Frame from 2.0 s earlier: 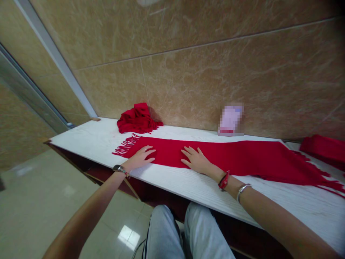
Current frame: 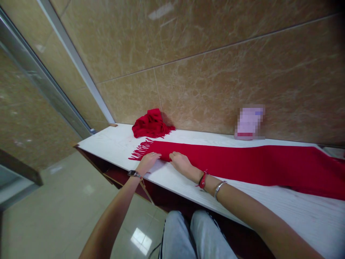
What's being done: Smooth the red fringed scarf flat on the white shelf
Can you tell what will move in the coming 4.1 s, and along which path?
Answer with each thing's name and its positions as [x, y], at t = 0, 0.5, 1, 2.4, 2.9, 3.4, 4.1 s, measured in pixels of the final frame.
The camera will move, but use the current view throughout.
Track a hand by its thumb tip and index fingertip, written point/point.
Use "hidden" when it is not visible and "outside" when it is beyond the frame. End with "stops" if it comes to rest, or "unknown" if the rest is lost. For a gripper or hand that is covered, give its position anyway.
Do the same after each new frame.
left hand: [156, 157]/[160, 157] [156, 158]/[160, 159] [153, 159]/[157, 159] [155, 167]/[157, 161] [154, 166]/[157, 160] unknown
right hand: [171, 163]/[170, 160] [171, 161]/[170, 161] [170, 162]/[171, 163] [161, 158]/[156, 155] [166, 150]/[161, 145] [184, 156]/[179, 149] [203, 170]/[195, 159]

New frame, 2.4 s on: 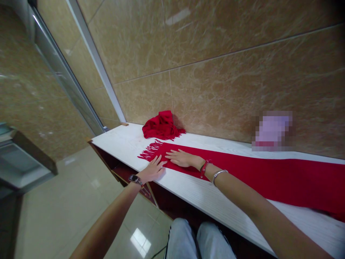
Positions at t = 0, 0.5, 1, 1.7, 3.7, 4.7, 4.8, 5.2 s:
right hand: [171, 161]/[166, 157] [176, 153]/[171, 147] [195, 161]/[190, 153] [216, 177]/[208, 165] [224, 172]/[217, 172] [211, 158]/[203, 152] [211, 159]/[204, 153] [222, 173]/[215, 161]

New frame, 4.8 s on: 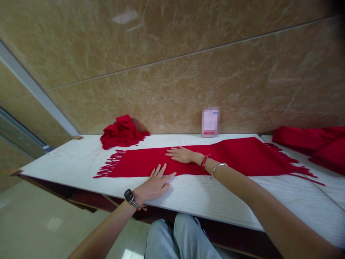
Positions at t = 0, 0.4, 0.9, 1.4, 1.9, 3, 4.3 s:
left hand: [168, 185]/[176, 173] [167, 169]/[168, 160] [165, 158]/[165, 150] [165, 158]/[165, 150] [166, 158]/[165, 150] [174, 150]/[173, 144] [182, 146]/[182, 146]
right hand: [173, 157]/[166, 153] [181, 168]/[175, 158] [182, 161]/[179, 152] [197, 152]/[200, 145] [197, 152]/[197, 143] [186, 175]/[181, 166] [186, 172]/[188, 174]

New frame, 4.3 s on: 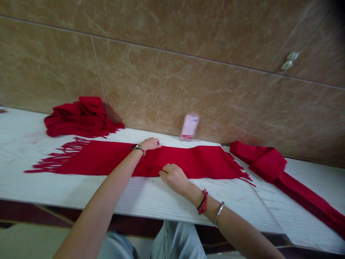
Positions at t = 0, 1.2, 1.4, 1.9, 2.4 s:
long flat red fringed scarf: [156, 160] [165, 156] [173, 151] [205, 142] [227, 150]
left hand: [159, 147]/[159, 147] [166, 141]/[167, 140] [173, 136]/[174, 134] [203, 125]/[206, 123] [223, 132]/[223, 131]
right hand: [161, 175]/[163, 177] [167, 171]/[167, 174] [177, 166]/[175, 167] [226, 153]/[219, 154] [249, 161]/[243, 161]

